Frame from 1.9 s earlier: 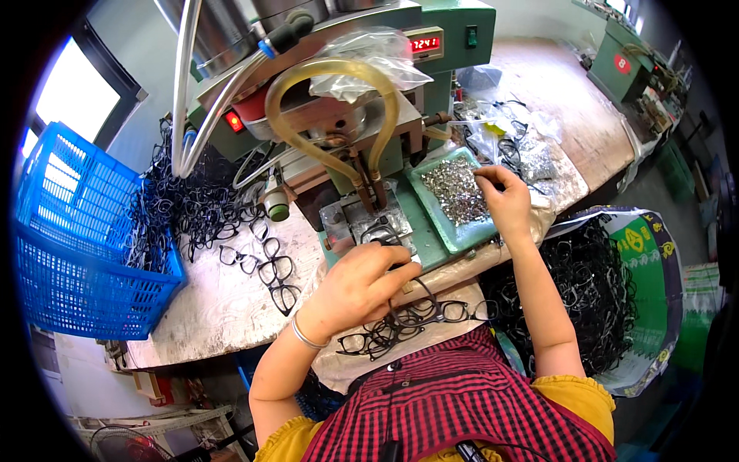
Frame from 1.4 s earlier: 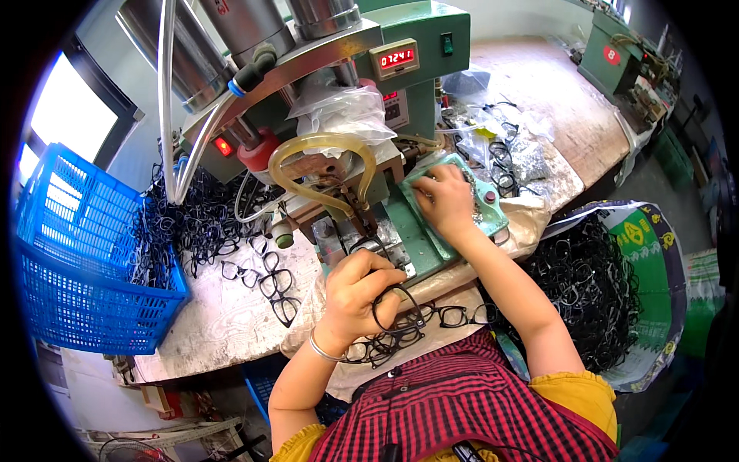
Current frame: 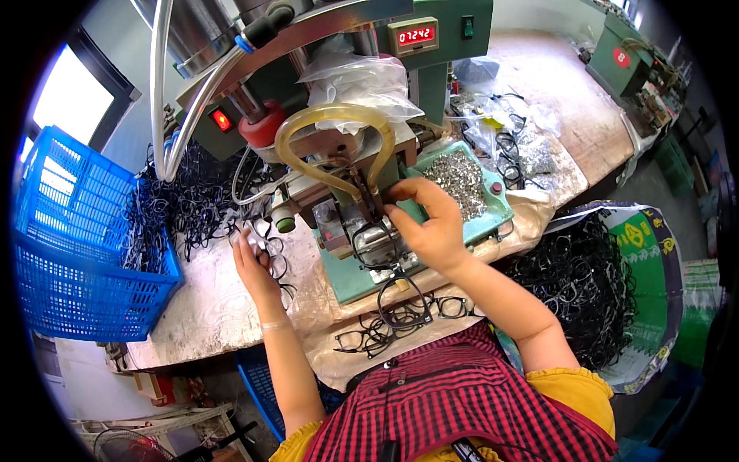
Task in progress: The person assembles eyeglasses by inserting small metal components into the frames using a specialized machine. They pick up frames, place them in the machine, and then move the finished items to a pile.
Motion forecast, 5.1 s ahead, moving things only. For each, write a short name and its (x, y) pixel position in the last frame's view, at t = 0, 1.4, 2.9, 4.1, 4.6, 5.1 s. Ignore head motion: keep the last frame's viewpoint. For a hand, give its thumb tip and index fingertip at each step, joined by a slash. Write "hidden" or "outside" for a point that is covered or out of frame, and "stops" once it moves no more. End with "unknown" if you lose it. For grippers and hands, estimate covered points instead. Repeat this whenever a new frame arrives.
clear eyeglass frame: (259, 239) (390, 272) (390, 272) hidden hidden hidden
black eyeglass frame: (270, 287) (270, 287) (241, 228) (393, 273) stops
black eyeglass frame: hidden hidden hidden (220, 317) (272, 281) (275, 265)
left hand: (245, 239)/(248, 231) (258, 322)/(258, 308) (230, 245)/(232, 225) (358, 408)/(357, 419) (270, 280)/(270, 274) (264, 259)/(266, 263)
right hand: (396, 210)/(396, 195) (461, 178)/(462, 172) (373, 219)/(379, 180) (445, 189)/(444, 183) (478, 203)/(477, 196) (387, 211)/(397, 183)

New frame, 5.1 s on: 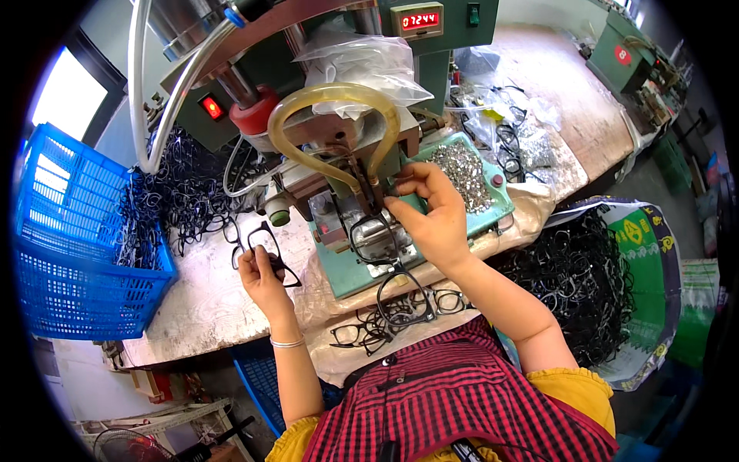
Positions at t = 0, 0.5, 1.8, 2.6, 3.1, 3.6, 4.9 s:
black eyeglass frame: (271, 256) (387, 273) (394, 268) (394, 268) hidden hidden hidden
black eyeglass frame: hidden (235, 243) (232, 245) (247, 248) (384, 277) (395, 265) (394, 268)
black eyeglass frame: hidden (263, 272) (263, 272) (263, 272) (263, 272) (263, 272) (268, 254)
left hand: (260, 250)/(261, 255) (390, 289)/(398, 278) (222, 237)/(221, 236) (235, 257)/(240, 243) (387, 286)/(390, 272) (386, 296)/(389, 281) (262, 253)/(260, 245)
right hand: (389, 202)/(399, 173) (409, 210)/(406, 181) (450, 175)/(449, 167) (383, 203)/(393, 171) (451, 189)/(452, 176) (437, 175)/(439, 166) (390, 200)/(393, 181)

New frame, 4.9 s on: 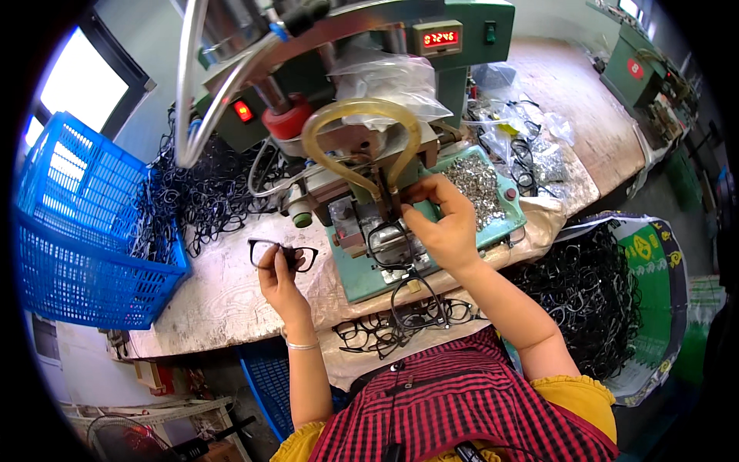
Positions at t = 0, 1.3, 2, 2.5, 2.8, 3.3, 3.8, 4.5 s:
black eyeglass frame: (284, 255) (403, 277) (403, 277) (403, 277) (403, 277) hidden hidden hidden
black eyeglass frame: hidden hidden (295, 249) (308, 261) (284, 262) (403, 262) (404, 268) (406, 270)
left hand: (278, 254)/(277, 247) (322, 276)/(315, 263) (294, 263)/(298, 253) (264, 274)/(262, 264) (249, 269)/(249, 254) (386, 286)/(402, 279) (391, 304)/(399, 288) (418, 293)/(425, 299)
right hand: (406, 207)/(409, 190) (480, 186)/(481, 180) (510, 223)/(510, 216) (406, 207)/(411, 185) (394, 214)/(401, 179) (469, 199)/(473, 191) (463, 190)/(461, 183) (484, 204)/(485, 196)

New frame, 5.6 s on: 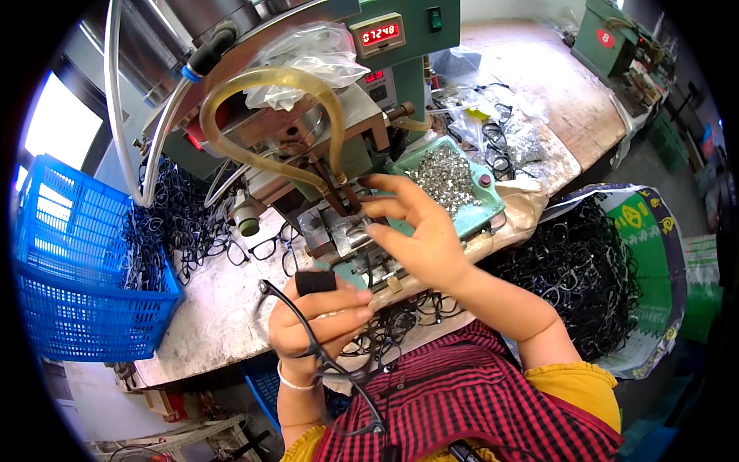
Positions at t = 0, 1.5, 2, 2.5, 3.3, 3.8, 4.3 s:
black eyeglass frame: (324, 358) (384, 276) (384, 276) hidden hidden hidden hidden
black eyeglass frame: (249, 252) (256, 253) (254, 275) (254, 290) (376, 278) stops
left hand: (372, 319)/(372, 308) (258, 260)/(255, 258) (252, 272)/(256, 269) (284, 271)/(283, 260) (306, 309)/(300, 298) (282, 250)/(276, 244) (227, 238)/(224, 229)
right hand: (372, 225)/(372, 185) (477, 201)/(477, 194) (374, 214)/(379, 192) (369, 228)/(366, 193) (432, 188)/(433, 181) (447, 167)/(448, 164) (397, 204)/(393, 193)

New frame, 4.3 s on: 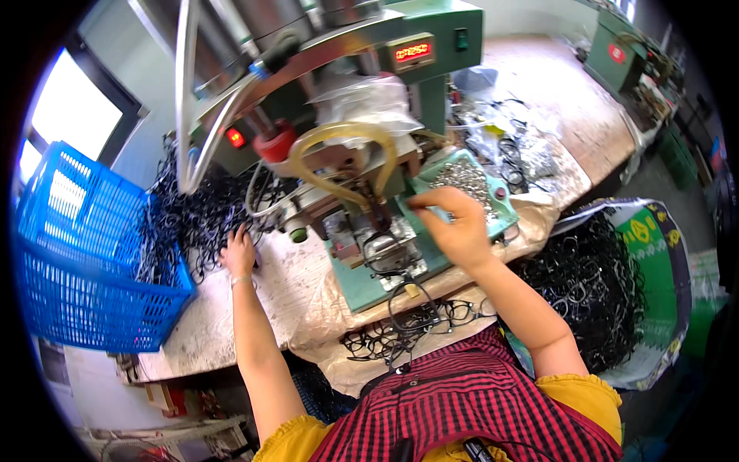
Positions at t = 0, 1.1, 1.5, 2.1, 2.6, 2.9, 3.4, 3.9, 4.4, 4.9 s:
black eyeglass frame: hidden (285, 253) (285, 253) (285, 253) (299, 253) (276, 267) (394, 281) (411, 276) stops
left hand: (250, 233)/(247, 225) (417, 289)/(422, 273) (322, 310)/(312, 298) (284, 238)/(269, 252) (296, 262)/(292, 258) (262, 278)/(263, 274) (392, 290)/(401, 282) (408, 305)/(409, 285) (279, 275)/(270, 254) (203, 221)/(202, 204)
right hand: (425, 211)/(421, 201) (472, 203)/(473, 197) (498, 189)/(495, 185) (483, 203)/(482, 197) (411, 216)/(413, 203) (399, 219)/(406, 195) (452, 211)/(452, 195) (453, 196)/(453, 191) (450, 184)/(449, 178) (483, 213)/(482, 205)

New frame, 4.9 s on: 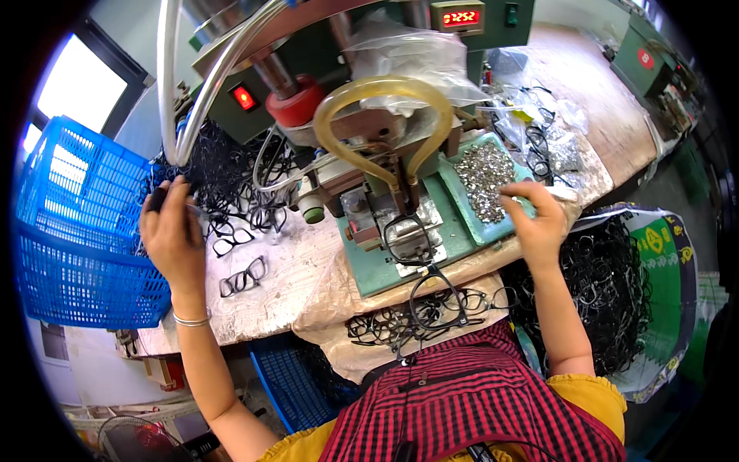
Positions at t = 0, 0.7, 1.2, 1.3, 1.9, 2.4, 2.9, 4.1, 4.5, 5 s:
black eyeglass frame: hidden (204, 257) (424, 272) (424, 264) (422, 268) (422, 268) (422, 268) hidden hidden hidden
black eyeglass frame: (242, 277) (242, 277) (242, 277) (242, 277) (242, 277) (242, 277) (245, 276) (302, 253) (296, 252) (263, 217)
left hand: (197, 201)/(196, 182) (204, 241)/(222, 235) (429, 246)/(445, 260) (435, 243)/(450, 256) (356, 416)/(370, 433) (358, 423)/(361, 433) (247, 286)/(242, 280) (296, 255)/(302, 240) (284, 265)/(289, 249) (267, 226)/(267, 206)
right hand: (504, 201)/(505, 192) (407, 213)/(420, 161) (487, 188)/(490, 180) (490, 187)/(492, 181) (483, 180)/(483, 171) (510, 202)/(511, 194) (417, 201)/(425, 172) (497, 166)/(492, 158) (422, 198)/(423, 189) (399, 211)/(414, 167)

